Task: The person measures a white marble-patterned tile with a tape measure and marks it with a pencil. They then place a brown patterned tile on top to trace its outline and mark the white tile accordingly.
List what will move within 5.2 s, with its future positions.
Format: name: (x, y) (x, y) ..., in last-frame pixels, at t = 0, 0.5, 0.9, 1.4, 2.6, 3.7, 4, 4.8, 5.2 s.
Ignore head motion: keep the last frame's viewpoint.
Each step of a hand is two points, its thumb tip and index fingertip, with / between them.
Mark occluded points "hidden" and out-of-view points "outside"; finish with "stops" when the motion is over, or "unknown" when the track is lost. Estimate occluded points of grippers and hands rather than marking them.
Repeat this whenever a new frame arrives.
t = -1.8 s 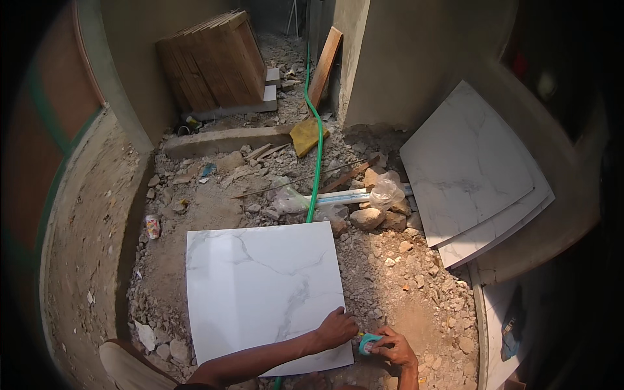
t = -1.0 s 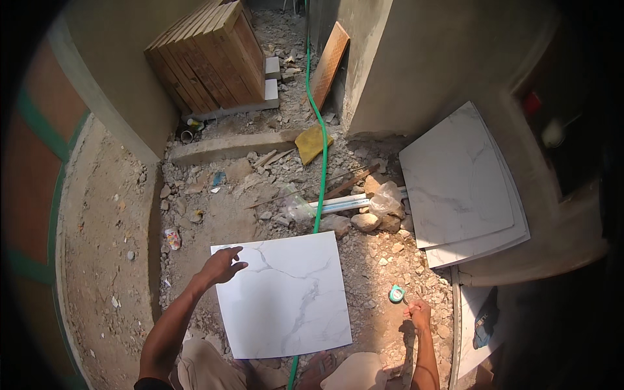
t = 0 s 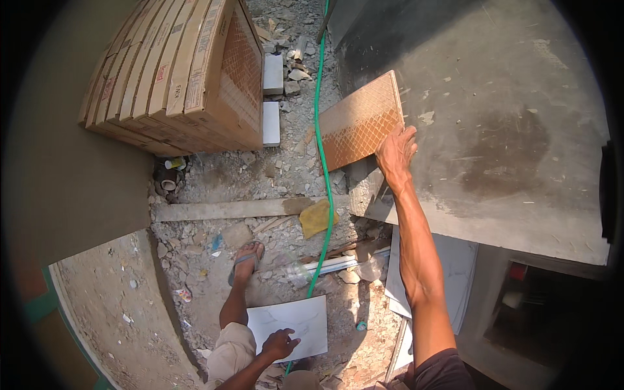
brown grid-patterned tile: (359, 123) (361, 127) (352, 125) (396, 162) (369, 375) (272, 308) stops
left hand: (301, 340)/(295, 330) (302, 319)/(298, 308) (300, 316)/(295, 305) (299, 310)/(295, 307) outside/(385, 387) (284, 287)/(274, 286) (283, 286)/(275, 285) (282, 291)/(272, 282) (282, 292)/(273, 284)
right hand: (389, 142)/(400, 132) (387, 125)/(403, 121) (367, 117)/(382, 124) (418, 163)/(430, 175) outside (301, 350)/(296, 352) stops

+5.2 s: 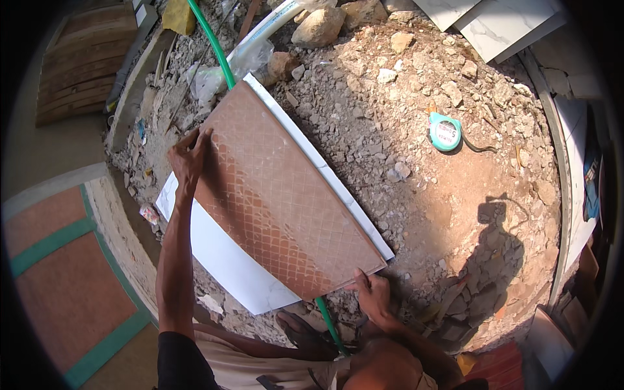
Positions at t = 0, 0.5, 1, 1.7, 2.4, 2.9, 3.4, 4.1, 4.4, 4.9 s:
brown grid-patterned tile: (275, 195) (275, 196) (279, 196) (278, 194) (276, 196) (275, 198) (274, 196) (291, 203) stops
short pencil: hidden (378, 279) (388, 269) (389, 276) (390, 283) (389, 284) (389, 284) hidden hidden hidden
left hand: (208, 131)/(194, 128) (193, 144)/(175, 141) (198, 158)/(185, 157) (197, 161)/(184, 158) (192, 162)/(182, 161) (190, 162)/(181, 160) (188, 161)/(178, 160) (185, 155)/(181, 152) stops
right hand: (357, 271)/(353, 280) (368, 271)/(365, 277) (380, 265)/(377, 271) (380, 272)/(377, 275) (378, 275)/(375, 281) (378, 276)/(376, 282) (377, 275)/(376, 280) (376, 275)/(373, 269) stops

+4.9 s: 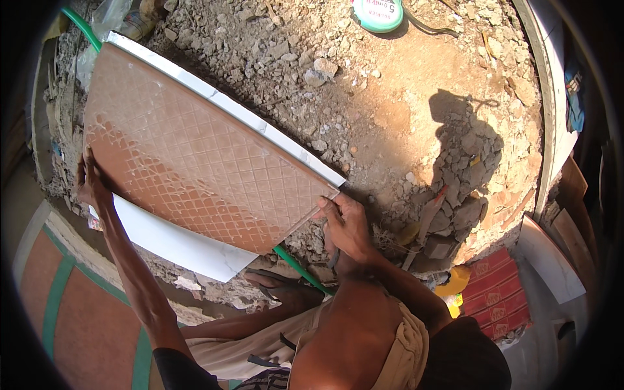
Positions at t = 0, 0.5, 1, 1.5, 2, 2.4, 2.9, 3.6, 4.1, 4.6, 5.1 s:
brown grid-patterned tile: (197, 151) (187, 149) (183, 150) (179, 149) (179, 149) (185, 151) (197, 150) (196, 151) (196, 151) (180, 148) (178, 149)
left hand: (88, 152)/(85, 150) (91, 152)/(87, 155) (95, 152)/(89, 156) (94, 155)/(89, 160) (94, 157)/(90, 159) (91, 153)/(78, 160) (238, 174)/(158, 114) (241, 173)/(161, 114) (244, 174)/(159, 114) (249, 178)/(164, 116) (253, 179)/(166, 119)
right hand: (320, 200)/(319, 196) (325, 200)/(323, 203) (327, 202)/(327, 209) (326, 204)/(325, 212) (327, 208)/(326, 215) (323, 204)/(322, 207) (318, 201)/(318, 193) (321, 199)/(321, 197) (321, 197)/(319, 193) (325, 200)/(322, 203) (329, 201)/(328, 205)

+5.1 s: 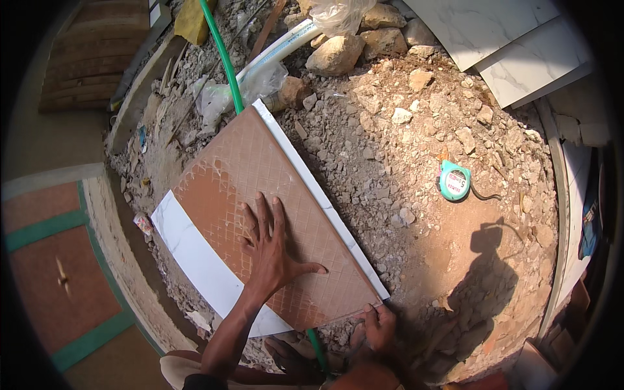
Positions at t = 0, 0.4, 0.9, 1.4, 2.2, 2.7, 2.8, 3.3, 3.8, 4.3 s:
short pencil: hidden hidden hidden hidden (270, 99) (260, 108) (259, 108) hidden hidden hidden
left hand: (323, 274)/(277, 199) (321, 273)/(275, 199) (317, 270)/(282, 203) (327, 285)/(294, 210) unknown
right hand: (367, 307)/(363, 309) (367, 308)/(362, 310) (365, 306)/(360, 309) (380, 309)/(383, 309) (276, 104)/(272, 101) (265, 110)/(270, 116) (262, 111)/(268, 116) (264, 115)/(264, 116) (265, 118)/(270, 124) (267, 124)/(267, 125)

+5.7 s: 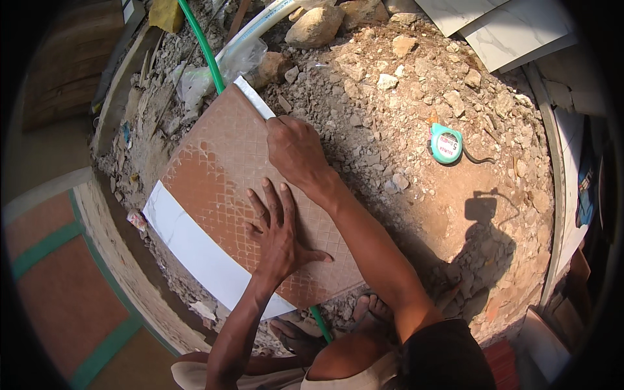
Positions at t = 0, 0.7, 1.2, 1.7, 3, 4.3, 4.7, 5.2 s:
brown grid-patterned tile: (255, 197) (256, 198) (256, 196) (255, 197) (258, 199) (263, 205) (265, 203) (269, 205)
short pencil: hidden (304, 168) hidden hidden hidden (347, 227) (350, 224) (359, 236)
right hand: (268, 129)/(268, 127) (308, 182)/(307, 179) (286, 157)/(285, 154) (266, 136)/(266, 130) (295, 165)/(293, 158) (347, 231)/(345, 227) (357, 240)/(354, 234) (361, 245)/(360, 243)

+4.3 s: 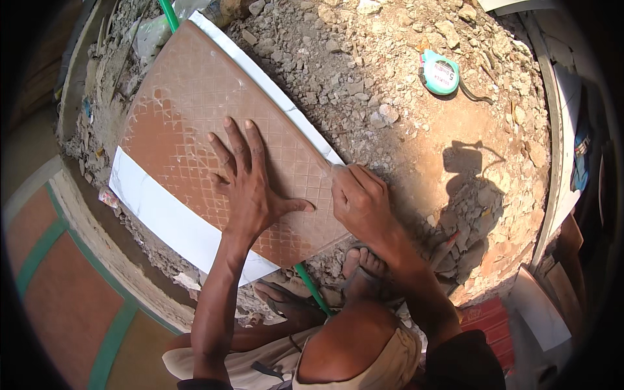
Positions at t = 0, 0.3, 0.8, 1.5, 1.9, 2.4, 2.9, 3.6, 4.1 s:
brown grid-patterned tile: (229, 148) (231, 145) (236, 147) (242, 150) (247, 155) (246, 156) (245, 157) (237, 152) (236, 151)
short pencil: (330, 164) (332, 162) (343, 176) (373, 210) (381, 234) (370, 211) (359, 196) (339, 171) (361, 199)
right hand: (329, 168)/(327, 164) (341, 180)/(338, 173) (347, 187)/(345, 184) (382, 222)/(381, 218) (378, 228)/(378, 219) (375, 224)/(375, 212) (372, 223)/(370, 211) (353, 191)/(349, 183) (365, 207)/(364, 201)

